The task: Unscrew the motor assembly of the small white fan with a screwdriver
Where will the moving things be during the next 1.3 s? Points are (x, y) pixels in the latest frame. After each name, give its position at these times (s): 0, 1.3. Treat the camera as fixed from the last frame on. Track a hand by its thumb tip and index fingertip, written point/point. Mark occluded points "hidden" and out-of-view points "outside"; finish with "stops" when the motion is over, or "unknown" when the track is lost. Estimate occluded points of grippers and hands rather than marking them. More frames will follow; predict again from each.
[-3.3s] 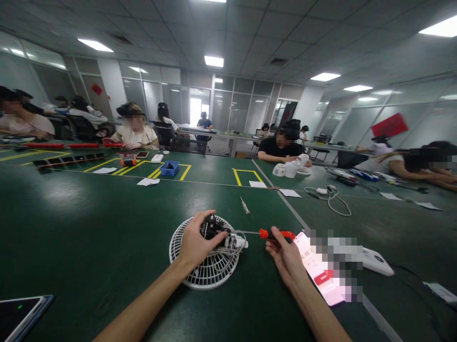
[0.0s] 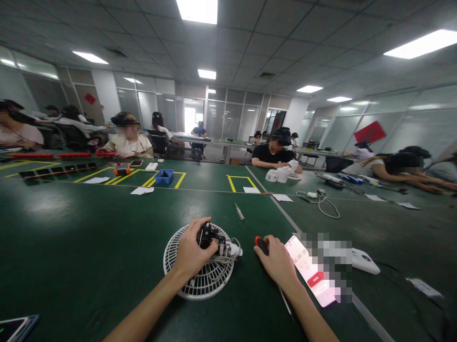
right hand: (257, 245)/(261, 243) (264, 245)/(265, 232)

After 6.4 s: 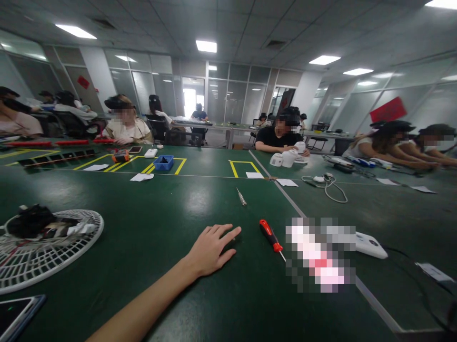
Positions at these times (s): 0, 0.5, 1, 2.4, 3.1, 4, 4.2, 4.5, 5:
small white fan grille with motor assembly: (43, 243) (43, 243) hidden (215, 235) stops
red and black screwdriver: (273, 240) (273, 240) (273, 240) (273, 240) (273, 240) (273, 240) (273, 240) (273, 240) (269, 229)

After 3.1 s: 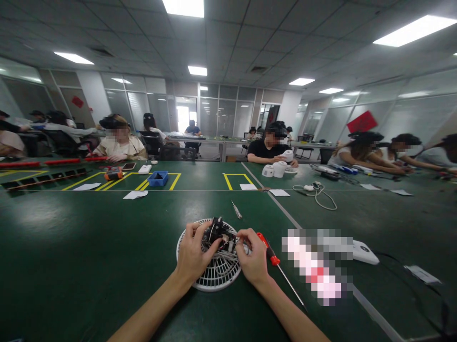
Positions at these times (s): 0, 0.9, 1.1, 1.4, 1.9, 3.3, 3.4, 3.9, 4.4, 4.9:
red and black screwdriver: (272, 256) (272, 256) (272, 256) (272, 256) (264, 242) (264, 230) stops
left hand: (216, 237)/(210, 222) (223, 250)/(229, 246) (224, 251)/(229, 248) (221, 249)/(227, 247) (219, 248)/(220, 248) (214, 242)/(216, 235) stops
right hand: (240, 242)/(236, 238) (234, 250)/(231, 244) (232, 252)/(229, 245) (237, 246)/(234, 239) (258, 246)/(259, 232) (265, 218)/(271, 224) (265, 219)/(271, 224) (263, 220)/(269, 223) stops

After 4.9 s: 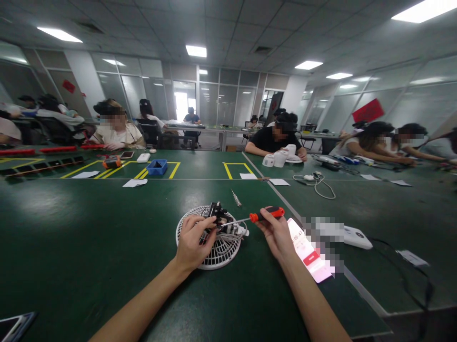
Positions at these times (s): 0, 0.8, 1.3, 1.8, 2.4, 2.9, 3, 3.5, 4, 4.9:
small white fan grille with motor assembly: (210, 236) (209, 235) (210, 236) (210, 236) (210, 236) (210, 236) (210, 236) (203, 239) stops
red and black screwdriver: (261, 217) (258, 216) (257, 216) (257, 216) (259, 216) (268, 215) (270, 216) (268, 218) (264, 220) (263, 220)
left hand: (213, 228)/(217, 219) (211, 226)/(215, 224) (210, 225)/(211, 218) (210, 226)/(212, 219) (213, 229)/(217, 223) (215, 227)/(207, 203) (216, 226)/(209, 204) (208, 224)/(205, 208) (211, 223)/(204, 204) (211, 221)/(209, 204)
right hand: (261, 209)/(268, 209) (259, 208)/(262, 211) (263, 215)/(264, 207) (262, 216)/(265, 208) (264, 216)/(266, 206) (274, 214)/(278, 209) (277, 215)/(281, 211) (274, 215)/(280, 215) (268, 216)/(274, 216) (266, 216)/(272, 218)

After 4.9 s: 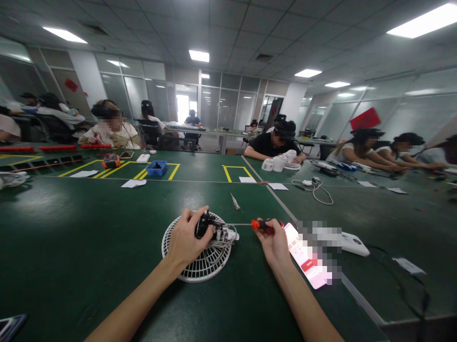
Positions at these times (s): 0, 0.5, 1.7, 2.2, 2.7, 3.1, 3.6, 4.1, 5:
right hand: (264, 221)/(270, 222) (263, 220)/(268, 222) (265, 216)/(268, 221) (258, 213)/(263, 222) (260, 218)/(264, 219) (263, 216)/(265, 218) (261, 216)/(263, 218) (260, 215)/(261, 218) (255, 217)/(261, 221)

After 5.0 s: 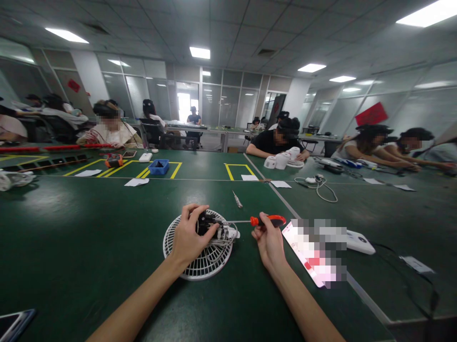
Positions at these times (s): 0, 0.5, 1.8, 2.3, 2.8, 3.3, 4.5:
left hand: (214, 222)/(207, 207) (214, 222)/(207, 207) (210, 221)/(208, 207) (210, 220)/(209, 202) (210, 220)/(201, 195) (210, 221)/(203, 199) (210, 221)/(203, 203)

